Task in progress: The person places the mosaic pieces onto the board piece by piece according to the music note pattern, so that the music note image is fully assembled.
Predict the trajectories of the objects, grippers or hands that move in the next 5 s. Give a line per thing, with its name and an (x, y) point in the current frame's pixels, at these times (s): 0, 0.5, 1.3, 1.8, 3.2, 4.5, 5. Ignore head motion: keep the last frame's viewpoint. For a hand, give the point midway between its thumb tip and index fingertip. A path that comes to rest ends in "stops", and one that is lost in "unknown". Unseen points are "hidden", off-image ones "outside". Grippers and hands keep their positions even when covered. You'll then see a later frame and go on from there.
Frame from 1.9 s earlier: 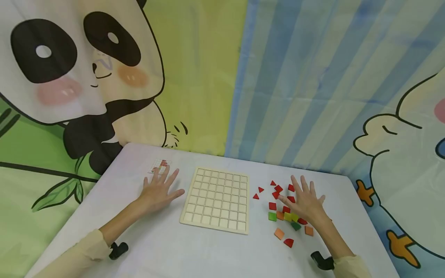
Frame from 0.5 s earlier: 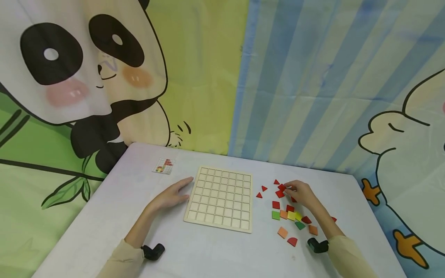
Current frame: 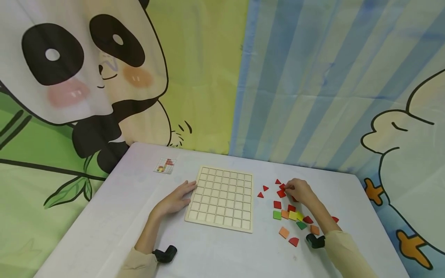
red square tile: (283, 187) (283, 187) (281, 181) (237, 177) (227, 173) stops
right hand: (284, 192) (282, 193) (278, 184) (235, 179) (223, 174) (233, 182) (265, 198)

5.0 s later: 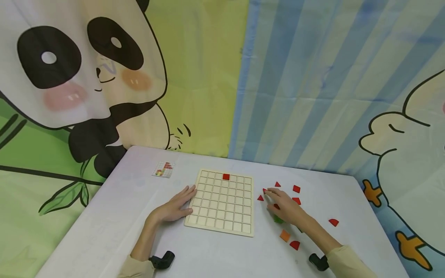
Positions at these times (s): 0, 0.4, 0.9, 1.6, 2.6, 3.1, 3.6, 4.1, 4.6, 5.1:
red triangle tile: (277, 185) (277, 185) (277, 185) (278, 184) (235, 178) stops
right hand: (265, 200) (273, 194) (277, 187) (275, 188) (232, 182) (228, 180) (229, 180) (229, 180) (235, 181) (263, 226)

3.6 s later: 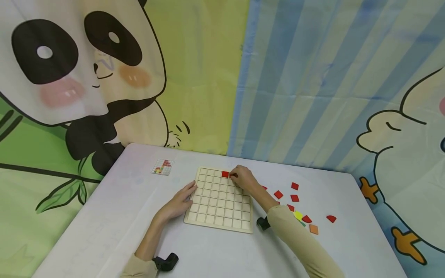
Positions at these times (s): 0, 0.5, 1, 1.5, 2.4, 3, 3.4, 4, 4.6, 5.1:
red square tile: (295, 186) (295, 186) (295, 186) (295, 186) (295, 185) (295, 185) (269, 184) (225, 186) (223, 184) (223, 180)
right hand: (228, 178) (228, 178) (234, 179) (262, 223) (293, 191) (294, 190) (267, 188) (222, 189) (222, 188) (222, 182)

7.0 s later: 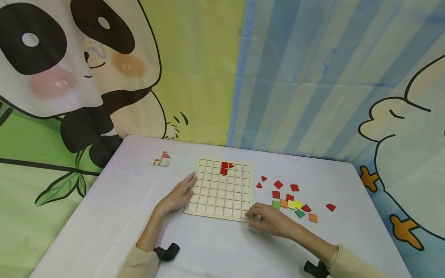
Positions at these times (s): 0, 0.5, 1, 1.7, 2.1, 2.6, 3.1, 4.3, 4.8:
red square tile: (278, 185) (278, 185) (279, 184) (265, 174) (234, 174) stops
right hand: (245, 224) (269, 199) (277, 188) (262, 179) (232, 177) (229, 173) (229, 174) (235, 203) (251, 204)

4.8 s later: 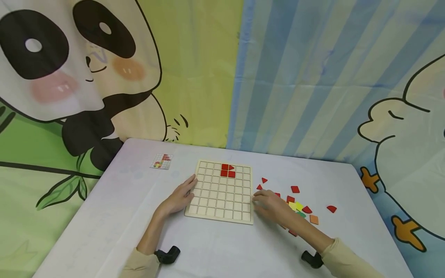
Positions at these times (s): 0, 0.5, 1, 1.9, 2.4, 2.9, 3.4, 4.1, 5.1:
red triangle tile: (259, 187) (259, 187) (259, 187) (254, 183) (240, 177) stops
right hand: (252, 206) (258, 196) (259, 194) (249, 187) (235, 181) (234, 178) (234, 179) (236, 178) (264, 197)

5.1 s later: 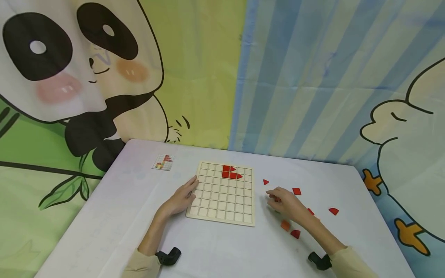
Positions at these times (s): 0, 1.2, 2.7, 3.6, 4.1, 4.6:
red square tile: (296, 191) (296, 191) (296, 190) (295, 190) (291, 184) (229, 181)
right hand: (266, 199) (295, 199) (294, 197) (293, 197) (288, 188) (226, 186)

